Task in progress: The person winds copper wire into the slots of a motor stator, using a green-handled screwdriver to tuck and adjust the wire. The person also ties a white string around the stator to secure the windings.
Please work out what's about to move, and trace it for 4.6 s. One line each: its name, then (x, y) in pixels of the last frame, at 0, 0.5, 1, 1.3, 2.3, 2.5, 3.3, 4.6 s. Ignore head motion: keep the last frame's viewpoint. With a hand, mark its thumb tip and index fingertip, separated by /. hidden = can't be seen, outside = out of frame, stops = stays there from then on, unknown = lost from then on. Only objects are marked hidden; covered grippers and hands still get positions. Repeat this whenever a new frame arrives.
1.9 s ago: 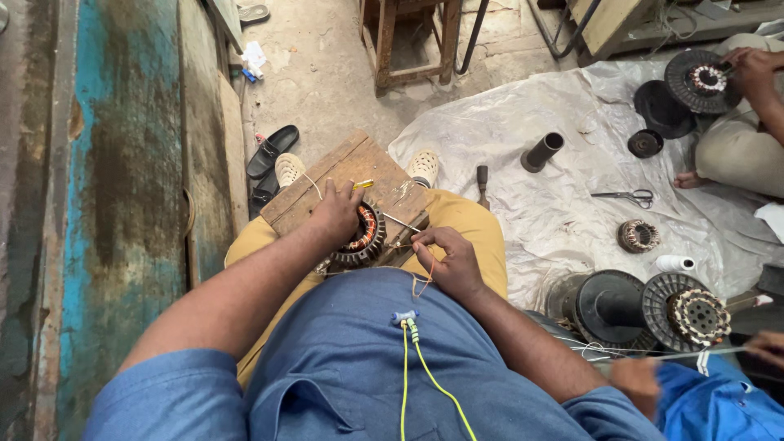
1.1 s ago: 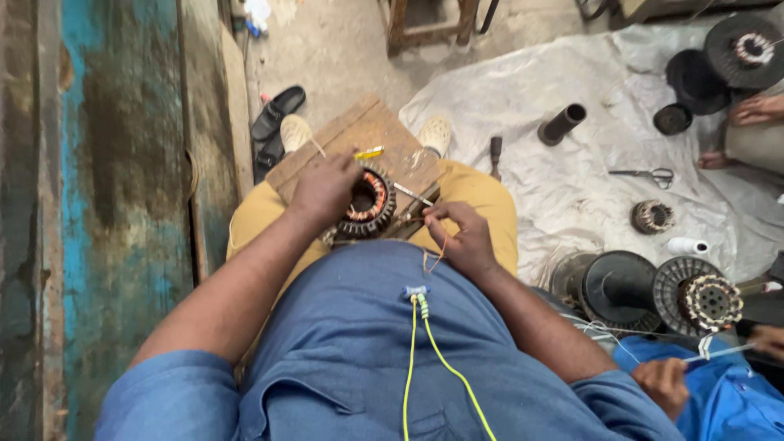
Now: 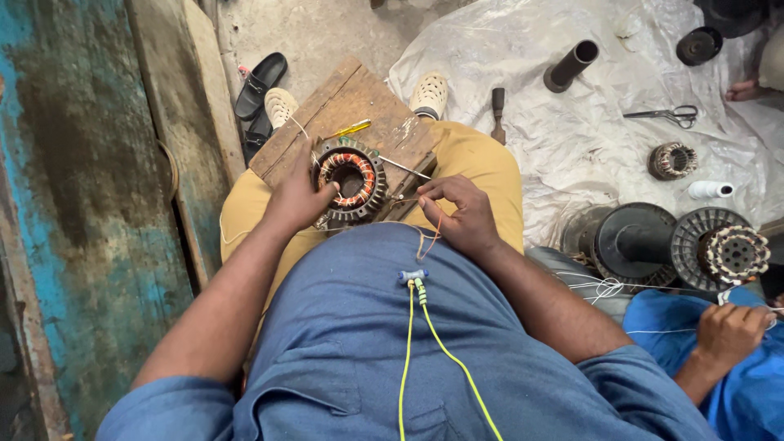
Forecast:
white string: (321, 224) (315, 220) (303, 209) (306, 207) (307, 211) (307, 211) (317, 227) (313, 229)
left hand: (334, 187)/(305, 138) (308, 215)/(286, 186) (302, 213)/(289, 198) (302, 212)/(291, 201) (304, 210)/(295, 202) (303, 210)/(293, 202) (291, 216)/(280, 210) (279, 224)/(266, 204)
right hand: (424, 201)/(428, 200) (422, 197)/(431, 198) (404, 183)/(412, 182) (366, 165)/(377, 163) (352, 161)/(359, 154) (354, 160)/(362, 153) (409, 186)/(411, 185) (396, 201)/(399, 196)

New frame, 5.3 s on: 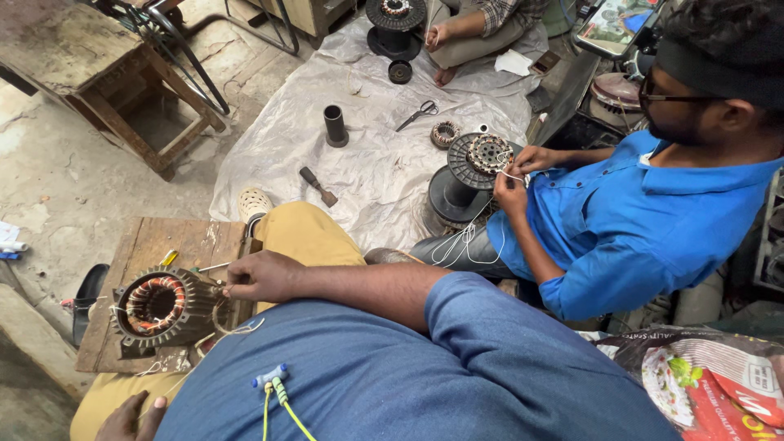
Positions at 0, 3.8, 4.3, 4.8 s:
white string: (184, 374) (208, 327) (205, 334) (199, 346)
right hand: (228, 295)/(236, 289) (242, 277)/(247, 277) (236, 280)/(242, 278) (261, 270)/(266, 270)

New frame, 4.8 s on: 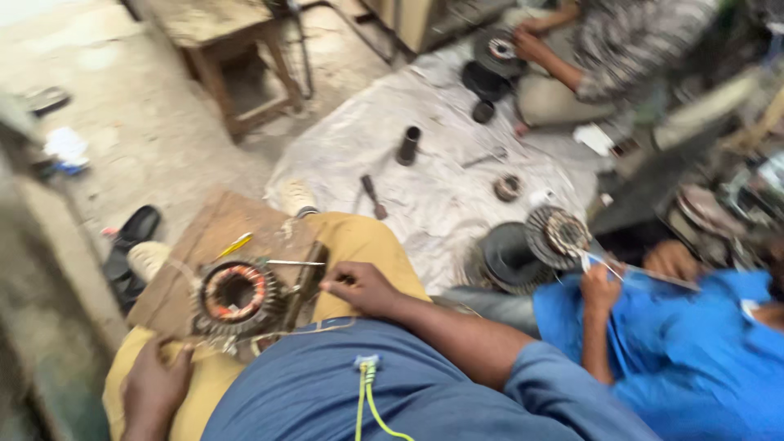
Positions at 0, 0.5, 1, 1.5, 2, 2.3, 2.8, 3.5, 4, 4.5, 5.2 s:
motor stator with copper windings: (236, 299) (236, 299) (236, 299) (230, 296) (227, 293) (223, 291) (219, 288) (222, 285) (224, 287) (224, 289) (226, 303)
white string: (239, 342) (227, 347) (211, 348) (135, 407) (126, 406) (115, 402) (104, 384) (109, 376) (118, 382) (119, 382) (118, 405)
left hand: (190, 349)/(169, 341) (182, 347)/(165, 342) (177, 348)/(160, 344) (226, 334)/(217, 319) (220, 327)/(215, 325) (211, 316)/(189, 299) (210, 309)/(207, 301) (194, 328)/(189, 338) (225, 334)/(214, 335) (231, 337)/(215, 341) (216, 339)/(212, 345)
right hand: (326, 286)/(327, 286) (332, 287)/(333, 288) (301, 280)/(312, 281) (257, 289)/(270, 290) (259, 319)/(267, 309) (251, 298)/(257, 290) (244, 296)/(251, 288) (251, 291)/(252, 287) (251, 293)/(252, 289) (244, 298)/(249, 289) (241, 304)/(250, 299)

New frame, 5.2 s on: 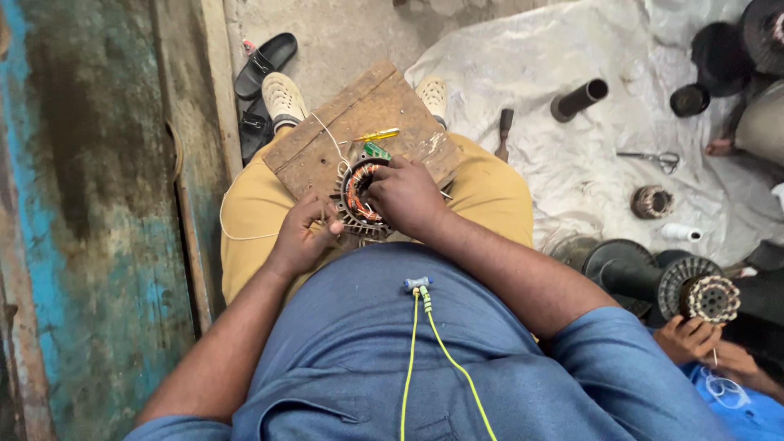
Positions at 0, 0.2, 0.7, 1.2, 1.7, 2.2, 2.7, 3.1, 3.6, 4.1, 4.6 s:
white string: (245, 238) (240, 243) (236, 246) (232, 248) (232, 248) (233, 246) (232, 246) (233, 245) stops
left hand: (343, 227)/(332, 227) (343, 229)/(331, 227) (344, 228)/(332, 226) (342, 231)/(330, 225) (320, 224)/(330, 231) (325, 223)/(330, 230) (323, 218)/(329, 229) (325, 217)/(329, 228) (326, 211)/(329, 221) (341, 202)/(342, 195) (345, 196)/(345, 191)

